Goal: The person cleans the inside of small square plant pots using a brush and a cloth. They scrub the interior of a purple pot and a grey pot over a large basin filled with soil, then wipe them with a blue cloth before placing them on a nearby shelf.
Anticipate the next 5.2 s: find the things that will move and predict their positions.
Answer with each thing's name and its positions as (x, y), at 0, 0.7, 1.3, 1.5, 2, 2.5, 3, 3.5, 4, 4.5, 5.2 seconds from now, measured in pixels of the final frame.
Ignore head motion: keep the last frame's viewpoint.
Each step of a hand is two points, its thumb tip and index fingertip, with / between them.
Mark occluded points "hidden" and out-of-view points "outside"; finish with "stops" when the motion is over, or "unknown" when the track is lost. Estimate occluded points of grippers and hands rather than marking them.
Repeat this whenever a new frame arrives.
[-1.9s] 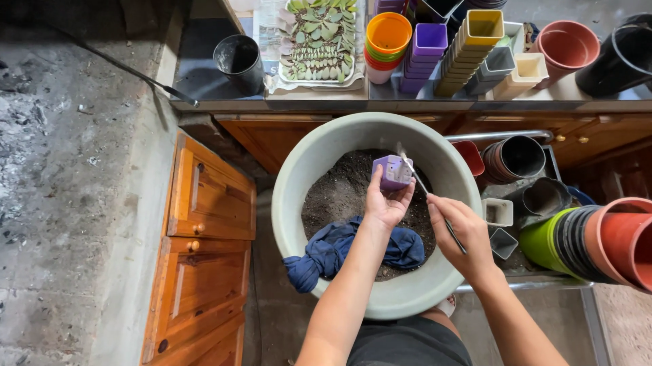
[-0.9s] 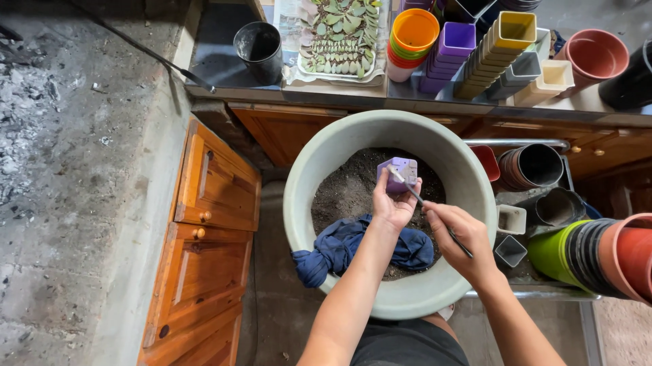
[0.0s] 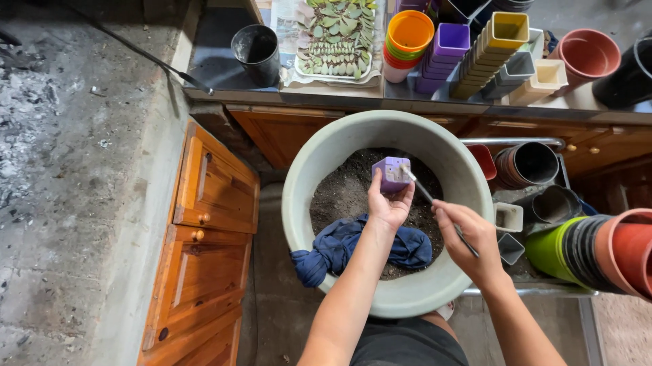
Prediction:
thin black-handled brush: (439, 209) (437, 211) (442, 212) (430, 221) (434, 223) (437, 217) (438, 210) (464, 185) (477, 184) (470, 189) (462, 193)
right hand: (438, 210)/(431, 202) (437, 211)/(428, 204) (443, 212)/(434, 203) (430, 222)/(421, 214) (432, 222)/(423, 214) (439, 215)/(429, 208) (436, 214)/(429, 203) (462, 181)/(452, 180) (472, 180)/(465, 179) (468, 185)/(460, 185) (456, 191)/(449, 189)

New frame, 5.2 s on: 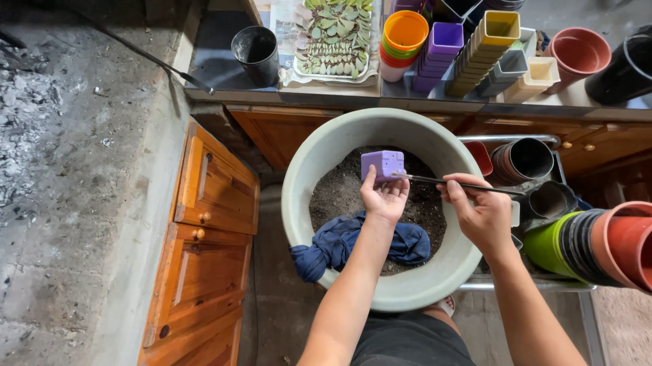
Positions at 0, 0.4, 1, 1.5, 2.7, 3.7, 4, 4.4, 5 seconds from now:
small purple square pot: (383, 166) (378, 165) (377, 165) (377, 165) (375, 166) (377, 168) (391, 172) (410, 169) (402, 171)
thin black-handled brush: (457, 184) (450, 189) (447, 191) (453, 183) (452, 188) (477, 174) (486, 190) (491, 175) (465, 184)
left hand: (370, 164)/(383, 177) (368, 163)/(378, 175) (366, 164)/(375, 177) (365, 162)/(374, 176) (362, 163)/(375, 175) (386, 176)/(351, 165) (390, 185)/(374, 162) (413, 184)/(393, 162) (390, 170)/(403, 176)
right hand: (452, 183)/(445, 180) (439, 185)/(434, 183) (435, 188)/(430, 187) (451, 180)/(443, 178) (445, 183)/(438, 179) (474, 176)/(468, 170) (489, 207)/(480, 188) (502, 226)/(499, 200) (472, 228)/(468, 201)

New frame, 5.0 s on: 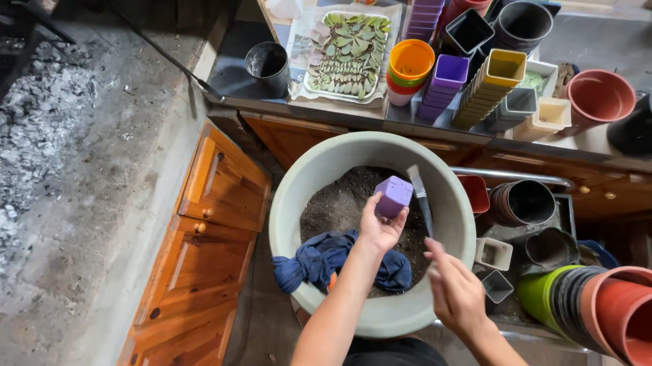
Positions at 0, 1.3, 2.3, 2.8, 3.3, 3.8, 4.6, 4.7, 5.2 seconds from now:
small purple square pot: (393, 196) (340, 235) (321, 240) (334, 256) (328, 255) (316, 244) (297, 239) (303, 238) (300, 228)
thin black-handled brush: (430, 229) (442, 246) (431, 244) stops
blue cloth: (336, 259) (336, 259) (350, 260) (358, 259) (352, 255) (338, 244) (320, 236) stops
left hand: (380, 194)/(395, 200) (350, 252)/(322, 224) (331, 256)/(300, 231) (343, 276)/(325, 243) (343, 273)/(321, 245) (330, 261)/(311, 232) (305, 256)/(299, 228) (311, 254)/(303, 229) (316, 249)/(290, 226)
right hand: (435, 272)/(434, 244) (426, 243)/(430, 238) (354, 246)/(354, 251) (354, 257)/(351, 244) (335, 263)/(340, 242) (325, 252)/(327, 232) (299, 251)/(316, 225) (295, 241)/(311, 216) (294, 231)/(314, 206)

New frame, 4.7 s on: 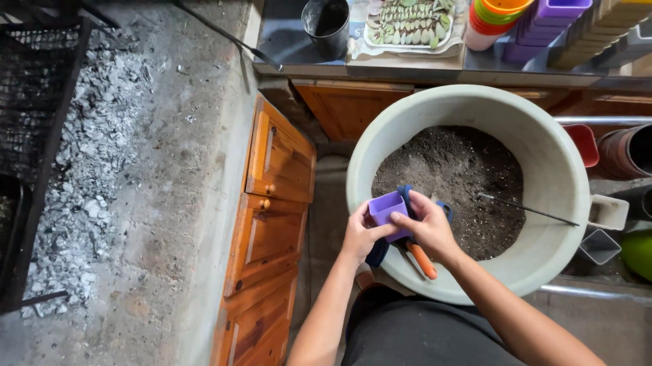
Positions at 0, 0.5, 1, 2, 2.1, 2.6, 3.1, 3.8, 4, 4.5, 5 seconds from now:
small purple square pot: (390, 213) (389, 204) (385, 201) (382, 201) (381, 199) (378, 194) (390, 203) (384, 203) (378, 200) (381, 195) (370, 178)
blue cloth: (406, 208) (406, 213) (399, 229) (391, 234) (389, 233) (391, 228) (384, 238) (380, 238) (380, 236) (379, 233) (387, 218)
left hand: (400, 229)/(386, 203) (407, 223)/(374, 202) (400, 215)/(373, 189) (394, 209)/(376, 189) (392, 207)/(374, 187) (396, 204)/(362, 183) (394, 208)/(378, 179) (386, 203)/(376, 185) (382, 199)/(368, 182) (386, 192)/(367, 177) (360, 172)/(359, 174)
right hand: (386, 217)/(397, 189) (386, 207)/(403, 179) (395, 208)/(403, 191) (391, 201)/(397, 189) (386, 203)/(394, 187) (394, 200)/(398, 184) (387, 210)/(395, 180) (380, 214)/(390, 183) (393, 206)/(396, 193) (388, 205)/(398, 177) (399, 200)/(404, 187)

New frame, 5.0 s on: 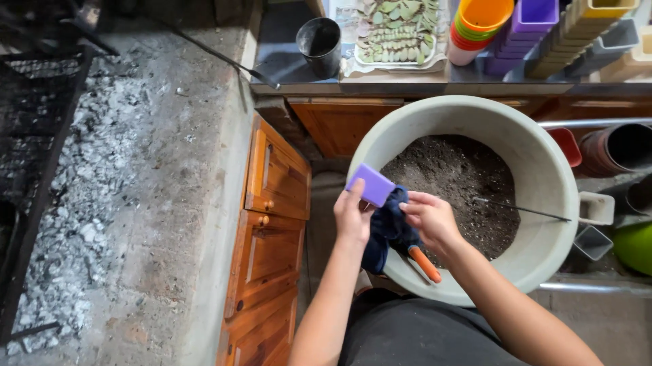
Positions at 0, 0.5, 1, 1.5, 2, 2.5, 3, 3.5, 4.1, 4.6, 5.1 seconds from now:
small purple square pot: (371, 185) (388, 189) (392, 194) (475, 207) (513, 231) (577, 52) outside (545, 6) (535, 10) (553, 13) (553, 13)
blue cloth: (389, 224) (393, 233) (420, 227) (414, 225) stops
left hand: (361, 179)/(360, 181) (397, 197)/(368, 177) (407, 210)/(369, 181) (483, 244)/(463, 214) (398, 231)/(393, 223) (394, 239)/(386, 233) (391, 236)/(386, 233) (391, 237)/(387, 233) (391, 237)/(388, 233) (388, 239)/(386, 236) (494, 220)/(494, 209)
right hand: (399, 206)/(403, 193) (403, 212)/(398, 199) (455, 231)/(453, 216) (467, 229)/(502, 186) (512, 254)/(510, 217) (557, 77)/(600, 38) (523, 11)/outside (517, 25)/outside (511, 21)/outside (644, 135)/outside (605, 238)/(624, 233)

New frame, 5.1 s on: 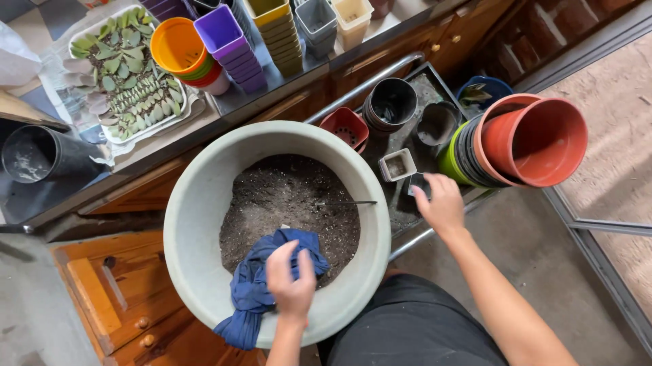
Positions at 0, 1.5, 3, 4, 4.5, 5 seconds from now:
thin black-handled brush: (344, 202) (344, 202) (375, 184) (337, 287) (336, 295) (333, 299)
small grey square pot: (419, 186) (389, 225) (290, 235) (321, 231) stops
left hand: (302, 252)/(296, 244) (405, 240)/(373, 215) (286, 263)/(243, 262) (299, 272)/(279, 253) (301, 269)/(277, 253) (308, 263)/(281, 250)
right hand: (415, 188)/(425, 175) (423, 217)/(415, 214) (392, 197)/(378, 192) (324, 280)/(318, 281) (322, 290)/(315, 290) (316, 291)/(308, 294)

